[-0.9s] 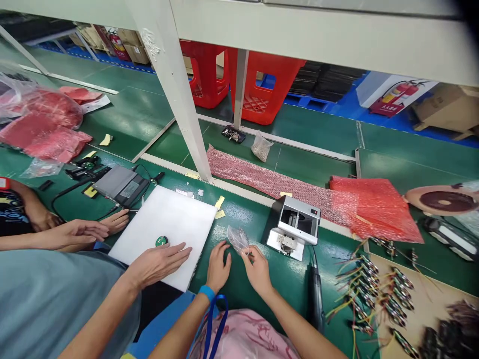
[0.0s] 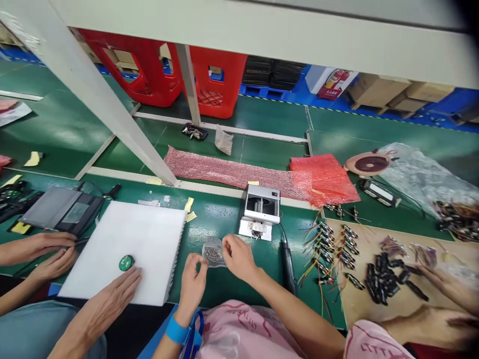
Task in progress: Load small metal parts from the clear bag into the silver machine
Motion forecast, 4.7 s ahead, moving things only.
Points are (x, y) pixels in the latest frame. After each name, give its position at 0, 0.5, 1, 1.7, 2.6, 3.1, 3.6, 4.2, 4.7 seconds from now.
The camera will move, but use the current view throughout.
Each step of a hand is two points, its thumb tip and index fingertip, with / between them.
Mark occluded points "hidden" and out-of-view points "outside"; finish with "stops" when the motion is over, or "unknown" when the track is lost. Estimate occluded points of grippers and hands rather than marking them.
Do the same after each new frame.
clear plastic bag of small metal parts: (213, 252) (218, 251) (217, 249) (229, 248) (227, 245) (231, 248) (243, 239) (249, 227) (251, 222)
left hand: (205, 258)/(204, 268) (211, 258)/(210, 268) (215, 258)/(212, 267) (218, 254)/(217, 264) (236, 253)/(223, 232) (236, 254)/(231, 240) (241, 249)/(239, 240) (244, 239)/(243, 231) (245, 236)/(243, 227)
right hand: (228, 249)/(223, 249) (229, 248)/(220, 248) (216, 255)/(217, 248) (229, 242)/(228, 248) (234, 247)/(229, 247) (234, 253)/(231, 247) unknown

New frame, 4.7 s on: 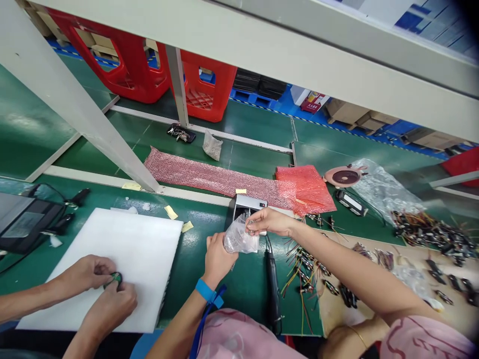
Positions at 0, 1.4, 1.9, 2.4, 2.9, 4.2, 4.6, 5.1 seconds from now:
clear plastic bag of small metal parts: (239, 237) (229, 254) (234, 271) (235, 276) (234, 267) (235, 261) (237, 264) (229, 260)
left hand: (232, 249)/(230, 240) (226, 264)/(223, 254) (235, 272)/(229, 250) (237, 278)/(230, 253) (236, 268)/(234, 254) (234, 265)/(233, 256) (231, 267)/(231, 257) (224, 268)/(224, 257)
right hand: (246, 228)/(245, 229) (258, 211)/(250, 213) (260, 213)/(253, 211) (265, 214)/(257, 210) (250, 288)/(244, 286) (240, 267)/(241, 271) (243, 242)/(239, 247) (247, 212)/(243, 214)

